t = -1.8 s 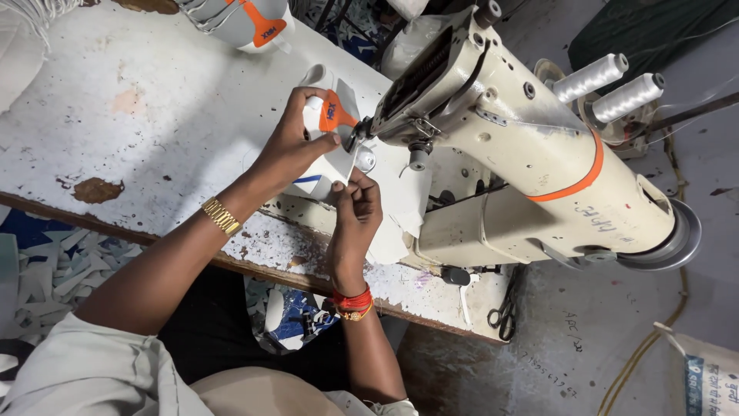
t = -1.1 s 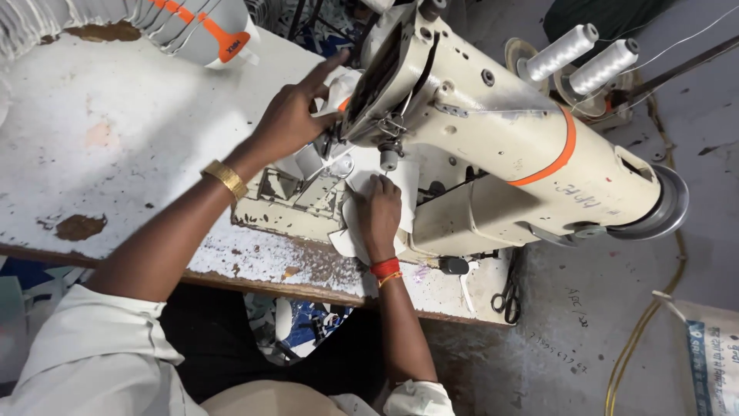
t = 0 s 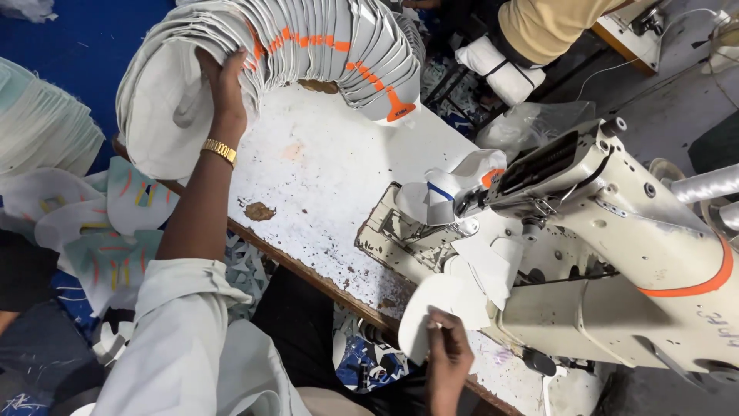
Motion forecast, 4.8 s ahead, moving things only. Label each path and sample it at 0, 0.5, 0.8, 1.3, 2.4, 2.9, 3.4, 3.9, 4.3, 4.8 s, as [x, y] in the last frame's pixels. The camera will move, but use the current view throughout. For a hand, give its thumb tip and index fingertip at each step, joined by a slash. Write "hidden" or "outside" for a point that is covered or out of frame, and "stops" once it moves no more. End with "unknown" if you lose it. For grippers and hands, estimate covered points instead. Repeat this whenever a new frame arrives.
grey and white shoe upper with orange heel tab: [167, 110] [334, 226] [345, 221] [366, 240] [391, 264] [424, 250] [426, 230] [426, 224] [423, 218] [431, 225]
white rounded heel stiffener: [430, 314] [323, 309] [347, 276] [358, 301] hidden hidden hidden hidden hidden hidden
left hand: [242, 57]/[205, 42] [301, 272]/[314, 270] [301, 264]/[294, 229] [348, 235]/[357, 221] [376, 244]/[386, 233] [433, 236]/[431, 219] [440, 214]/[442, 197] [446, 203]/[447, 189] [442, 200]/[451, 187] [429, 223]/[421, 194]
right hand: [434, 328]/[432, 317] [349, 320]/[341, 308] [357, 284]/[354, 280] [373, 310]/[371, 307] [380, 299]/[404, 258] [427, 286]/[445, 253] [421, 261]/[451, 238] [434, 252]/[451, 234] [461, 226]/[473, 206] [456, 257]/[469, 254]

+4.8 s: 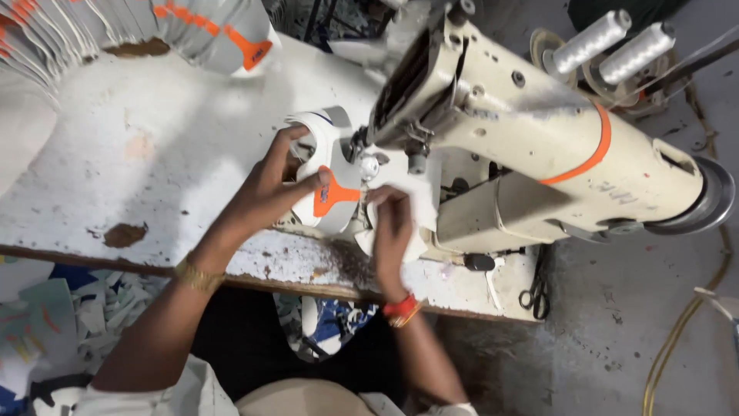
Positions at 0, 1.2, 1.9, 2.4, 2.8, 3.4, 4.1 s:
grey and white shoe upper with orange heel tab: [327, 173] [328, 159] [341, 112] [344, 125] stops
grey and white shoe upper with orange heel tab: [23, 133] [23, 133] [23, 133] [23, 133] [23, 133] outside [234, 218]
white rounded heel stiffener: hidden hidden hidden [405, 177] [410, 196] [370, 260] [261, 277]
left hand: [328, 169]/[312, 137] [337, 178]/[334, 130] [358, 108]/[350, 39] [321, 111]/[298, 61] outside [27, 69]/outside [220, 267]/[187, 239]
right hand: [379, 191]/[391, 183] [330, 221]/[341, 220] [363, 189]/[366, 181] [394, 191]/[404, 162] [433, 211]/[430, 200] [384, 268]/[375, 254] [273, 279]/[264, 271]

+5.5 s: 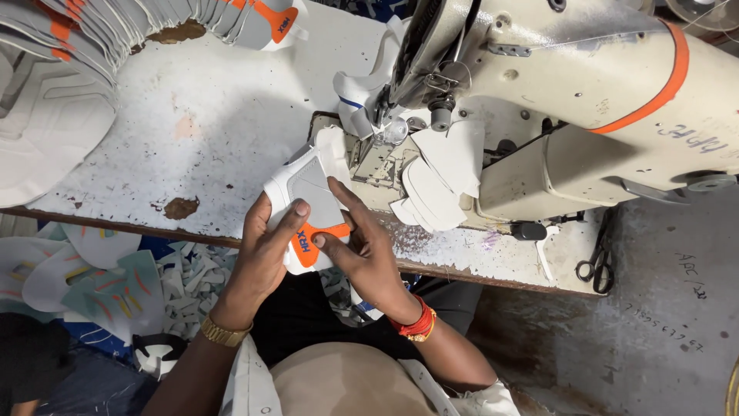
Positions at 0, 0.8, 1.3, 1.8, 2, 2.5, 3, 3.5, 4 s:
grey and white shoe upper with orange heel tab: [306, 202] [355, 177] [347, 146] [347, 136] [340, 134] [344, 146] [349, 146] [340, 143] [342, 102]
left hand: [301, 206]/[306, 175] [372, 151]/[369, 131] [368, 120]/[369, 100] [367, 106]/[378, 94] [363, 108]/[374, 92] [349, 113]/[350, 109] [367, 175]/[343, 99] [346, 171]/[342, 114] [356, 105]/[341, 58]
right hand: [318, 242]/[332, 180] [381, 207]/[392, 156] [356, 175]/[383, 137] [399, 161]/[413, 139] [417, 128]/[418, 105] [439, 124]/[442, 116] [370, 210]/[376, 201] [345, 214]/[353, 208] [368, 152]/[371, 141]

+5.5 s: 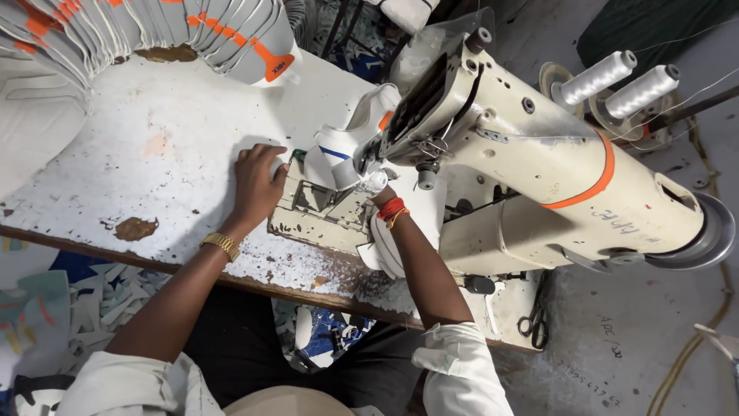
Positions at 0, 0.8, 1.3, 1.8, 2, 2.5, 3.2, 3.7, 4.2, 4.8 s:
pile of white heel stiffeners: [390, 240] [390, 240] [390, 240] [390, 240] [390, 240] [391, 228] [395, 226] [398, 229] [393, 228] [404, 230]
green thread snips: [298, 156] [296, 156] [384, 166] [469, 286] [469, 284] [459, 284] stops
left hand: [284, 167]/[284, 152] [289, 170]/[290, 154] [289, 183]/[289, 153] [315, 171]/[322, 154] [314, 179]/[320, 146] [260, 215]/[256, 182] stops
right hand: [360, 185]/[357, 178] [363, 163]/[359, 155] [396, 173]/[398, 169] [476, 307]/[481, 303] [467, 306]/[472, 302] [396, 218]/[409, 201] [418, 212]/[423, 203] [409, 239]/[395, 230] [383, 209]/[403, 180] [437, 208]/[426, 195]

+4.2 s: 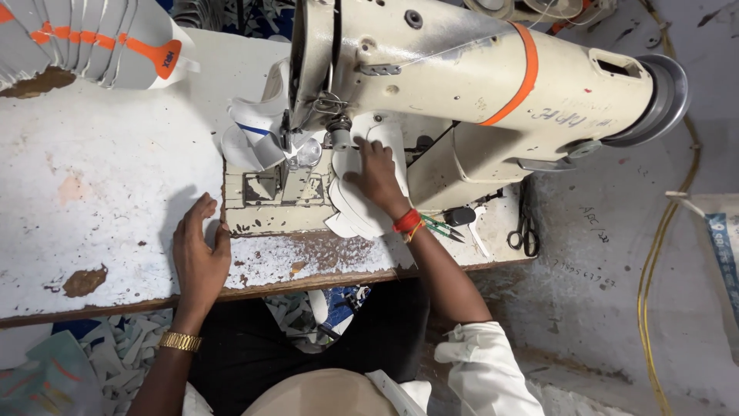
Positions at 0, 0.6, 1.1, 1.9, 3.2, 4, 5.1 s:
grey and white shoe upper with orange heel tab: hidden hidden hidden hidden hidden outside [211, 225]
white rounded heel stiffener: hidden hidden hidden hidden [379, 171] [345, 247] [260, 289]
left hand: [223, 226]/[206, 195] [223, 226]/[204, 193] [223, 228]/[204, 195] [222, 229]/[207, 198] [230, 229]/[212, 195] outside [174, 256]/[179, 230]
right hand: [348, 175]/[358, 138] [398, 158]/[383, 149] [350, 162]/[390, 125] [370, 157]/[385, 121] [370, 190]/[396, 162] [350, 250]/[347, 241] [277, 282]/[273, 283]

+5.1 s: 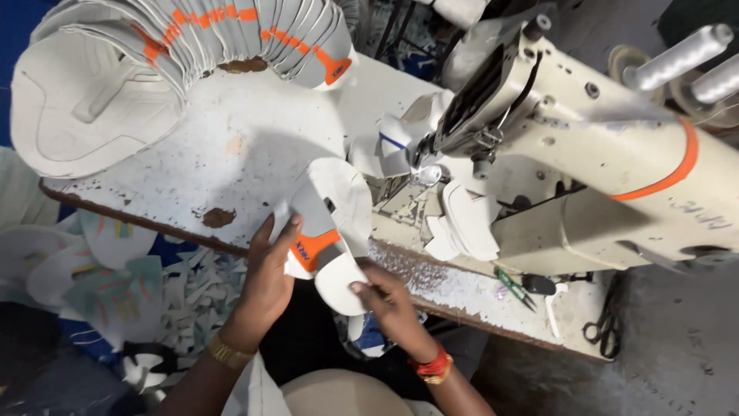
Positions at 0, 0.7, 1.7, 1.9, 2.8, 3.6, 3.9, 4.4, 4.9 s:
grey and white shoe upper with orange heel tab: [323, 217] [339, 241] [379, 219] [390, 210] [374, 182] [372, 184] [378, 183] [379, 192] [374, 161]
left hand: [296, 231]/[302, 212] [331, 246]/[332, 220] [393, 209]/[389, 189] [404, 198]/[397, 174] [390, 158]/[401, 144] [372, 152]/[370, 151] [382, 206]/[345, 150] [382, 221]/[378, 170] [384, 172]/[377, 130]
right hand: [358, 284]/[353, 284] [356, 268]/[366, 222] [398, 258]/[413, 213] [408, 247]/[420, 203] [393, 211]/[410, 186] [452, 168]/[471, 159] [385, 246]/[393, 233] [373, 260]/[384, 253] [385, 211]/[395, 202]

